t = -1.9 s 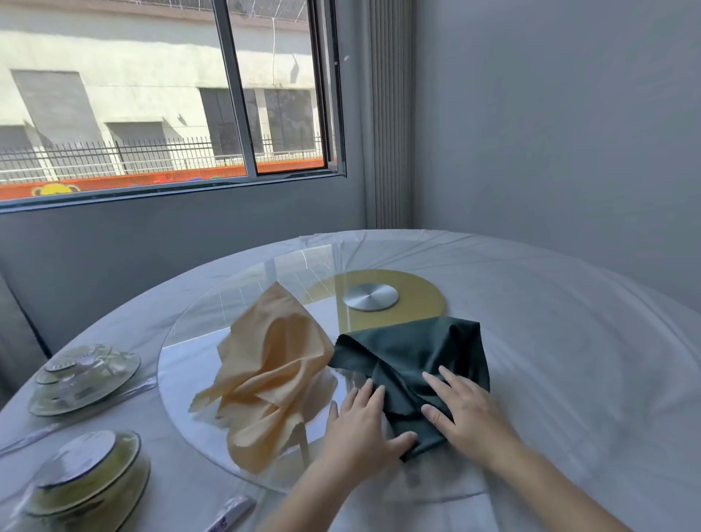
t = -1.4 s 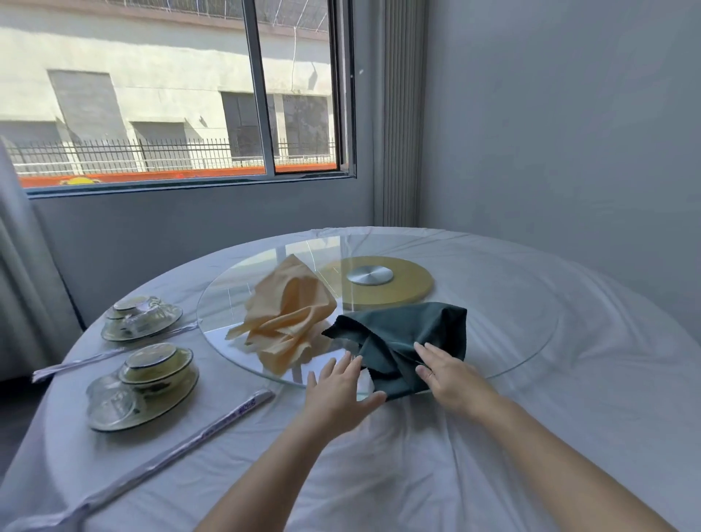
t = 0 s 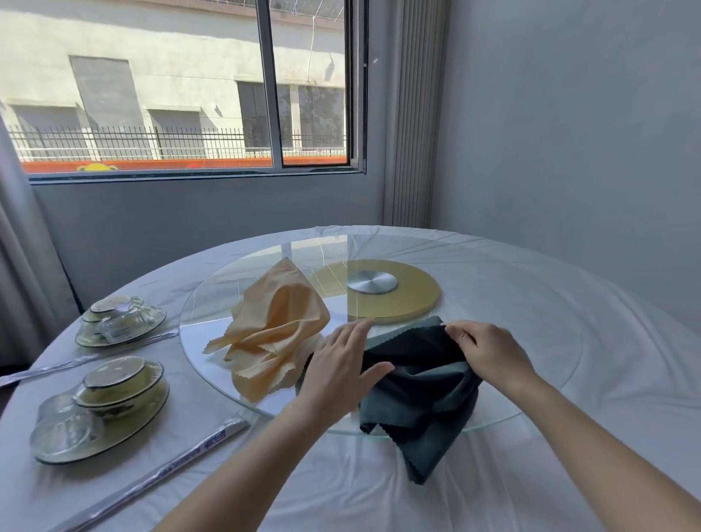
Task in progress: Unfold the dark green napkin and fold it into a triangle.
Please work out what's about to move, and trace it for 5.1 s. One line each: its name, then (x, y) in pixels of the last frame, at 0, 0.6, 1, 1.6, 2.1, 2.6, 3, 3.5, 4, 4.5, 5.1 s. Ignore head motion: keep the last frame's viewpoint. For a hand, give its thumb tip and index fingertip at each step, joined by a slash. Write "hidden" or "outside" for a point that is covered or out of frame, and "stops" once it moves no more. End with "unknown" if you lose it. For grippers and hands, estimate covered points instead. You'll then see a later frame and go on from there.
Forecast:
dark green napkin: (418, 386) (423, 385) (422, 379) (427, 379) (413, 377) (413, 376) (415, 370) (413, 366) (427, 366) (425, 377) (416, 359)
left hand: (394, 358)/(373, 319) (406, 326)/(397, 331) (377, 330)/(371, 333) (411, 338)/(404, 301) (392, 336)/(385, 315) (384, 354)/(368, 328) (389, 367)/(347, 338) (397, 417)/(372, 377) (409, 365)/(395, 322) (420, 345)/(413, 318) (433, 392)/(435, 358)
right hand: (448, 325)/(439, 327) (455, 364)/(482, 370) (499, 318)/(512, 336) (446, 311)/(471, 277) (432, 325)/(469, 295) (447, 402)/(431, 382) (467, 380)/(455, 370) (476, 369)/(462, 367) (507, 330)/(494, 316) (463, 351)/(480, 328) (501, 324)/(511, 341)

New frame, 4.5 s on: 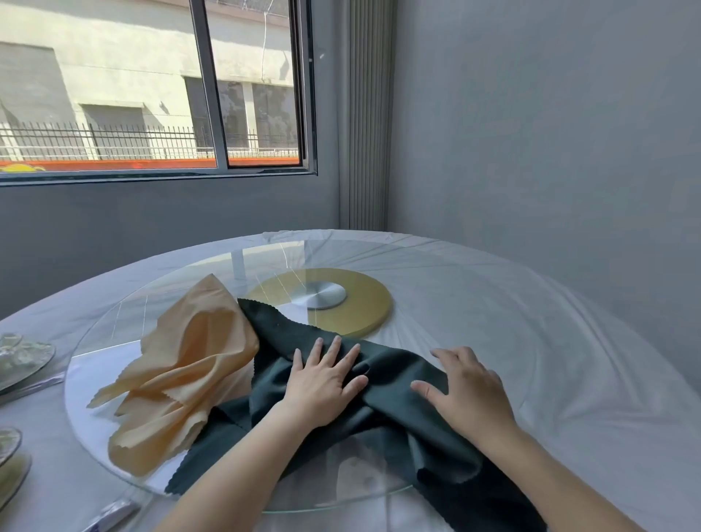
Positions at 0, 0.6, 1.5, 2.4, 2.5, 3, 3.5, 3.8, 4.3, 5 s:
dark green napkin: (378, 400) (366, 379) (368, 395) (385, 407) (387, 412) (390, 440) (409, 484) (407, 478) (413, 445) (410, 457)
left hand: (364, 375)/(357, 342) (378, 436)/(380, 391) (362, 454)/(381, 425) (351, 451)/(345, 421) (352, 466)/(344, 438) (300, 475)/(290, 430) (310, 489)/(288, 468) (320, 433)/(309, 401) (347, 374)/(332, 373) outside/(413, 472)
right hand: (410, 382)/(429, 351) (452, 343)/(464, 362) (430, 369)/(438, 352) (437, 451)/(436, 426) (432, 497)/(431, 463) (439, 525)/(435, 526) outside/(420, 524) outside outside outside

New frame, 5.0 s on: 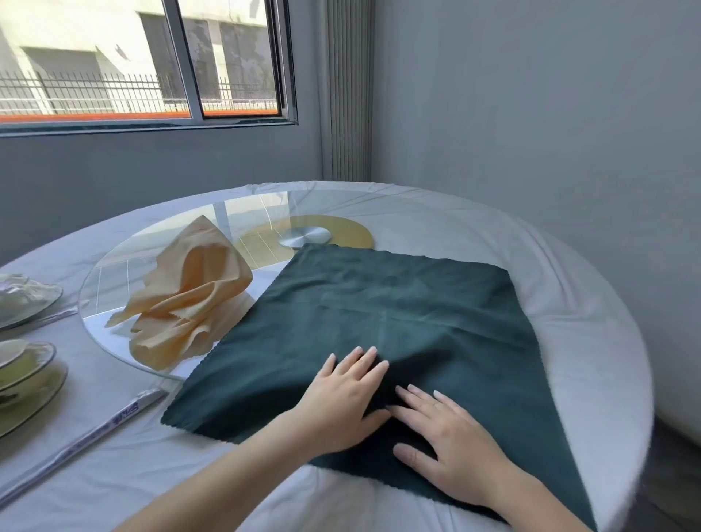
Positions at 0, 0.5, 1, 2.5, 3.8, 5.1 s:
dark green napkin: (383, 340) (387, 362) (388, 361) (361, 352) (340, 336) (334, 327)
left hand: (388, 406)/(387, 354) (410, 498)/(413, 444) (398, 440)/(391, 444) (285, 334)/(270, 304) (277, 330)/(263, 323) (298, 341)/(282, 316)
right hand: (397, 444)/(381, 398) outside/(460, 450) (577, 464)/(556, 464) (393, 258)/(394, 266) (321, 318)/(337, 293) (326, 297)/(341, 276)

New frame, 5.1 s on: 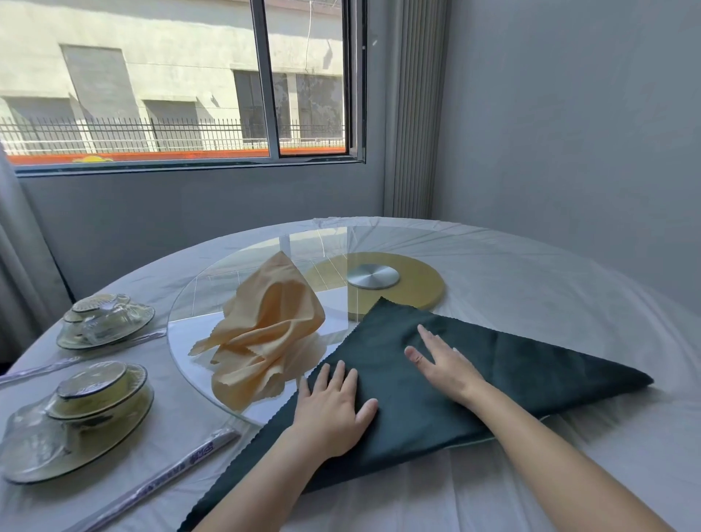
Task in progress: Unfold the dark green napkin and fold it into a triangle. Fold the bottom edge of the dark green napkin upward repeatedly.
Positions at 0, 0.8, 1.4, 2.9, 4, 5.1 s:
dark green napkin: (411, 384) (413, 385) (426, 444) (435, 501) (428, 489) (432, 492)
left hand: (372, 397)/(354, 364) (357, 476)/(378, 450) outside outside/(560, 507) outside/(565, 491) outside/(423, 501)
right hand: (404, 350)/(417, 326) (555, 424)/(532, 397) (649, 511)/(613, 493) outside/(584, 494) outside outside/(450, 482)

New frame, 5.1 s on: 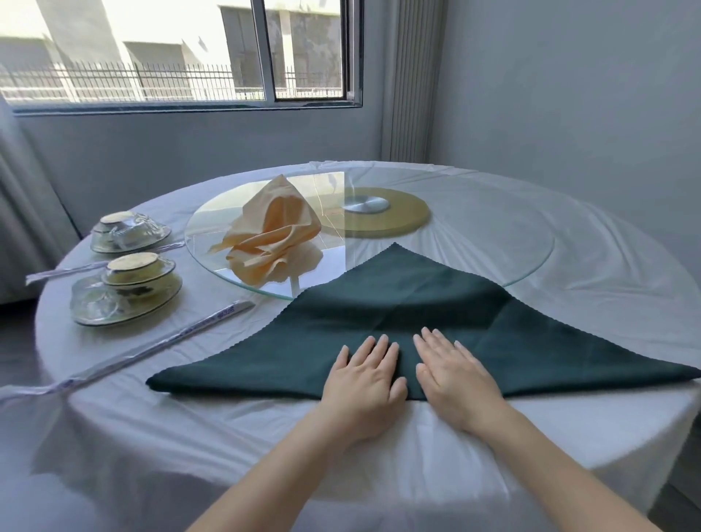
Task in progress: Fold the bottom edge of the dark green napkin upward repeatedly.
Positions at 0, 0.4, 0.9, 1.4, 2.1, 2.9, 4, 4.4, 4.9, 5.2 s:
dark green napkin: (400, 329) (386, 335) (376, 334) (377, 333) (395, 328) (394, 332) (399, 328) (399, 332) (399, 331) (396, 325)
left hand: (403, 372)/(394, 337) (329, 372)/(331, 336) (254, 372)/(269, 338) (248, 373)/(269, 344) (407, 371)/(388, 330) (466, 356)/(455, 339) (403, 389)/(401, 357) (353, 400)/(357, 400) (343, 359)/(350, 363) (405, 375)/(412, 366)
right hand: (418, 358)/(415, 325) (421, 358)/(414, 326) (421, 358)/(415, 327) (421, 359)/(414, 328) (418, 359)/(422, 325) (491, 357)/(501, 327) (530, 368)/(531, 334) (527, 379)/(521, 378) (529, 373)/(532, 379) (519, 373)/(530, 374)

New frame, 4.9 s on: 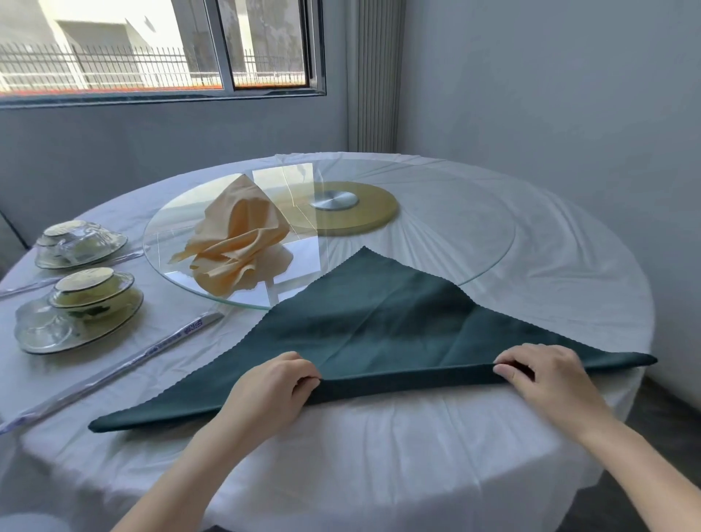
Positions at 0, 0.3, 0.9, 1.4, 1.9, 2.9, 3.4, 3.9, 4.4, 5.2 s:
dark green napkin: (370, 335) (368, 329) (369, 332) (367, 331) (363, 333) (364, 332) (357, 336) (350, 332) (354, 331) (367, 337)
left hand: (316, 368)/(323, 371) (378, 380)/(385, 370) (482, 397)/(479, 348) (479, 398)/(475, 347) (479, 401)/(475, 350) (400, 437)/(387, 368) (306, 420)/(325, 381) (221, 412)/(250, 362) (229, 382)/(239, 352) (307, 386)/(312, 396)
right hand: (494, 365)/(497, 370) (485, 365)/(495, 365) (521, 359)/(524, 348) (547, 386)/(534, 339) (565, 367)/(578, 335) (445, 379)/(438, 328) (392, 403)/(378, 351) (395, 401)/(386, 343) (397, 398)/(389, 344) (453, 386)/(451, 389)

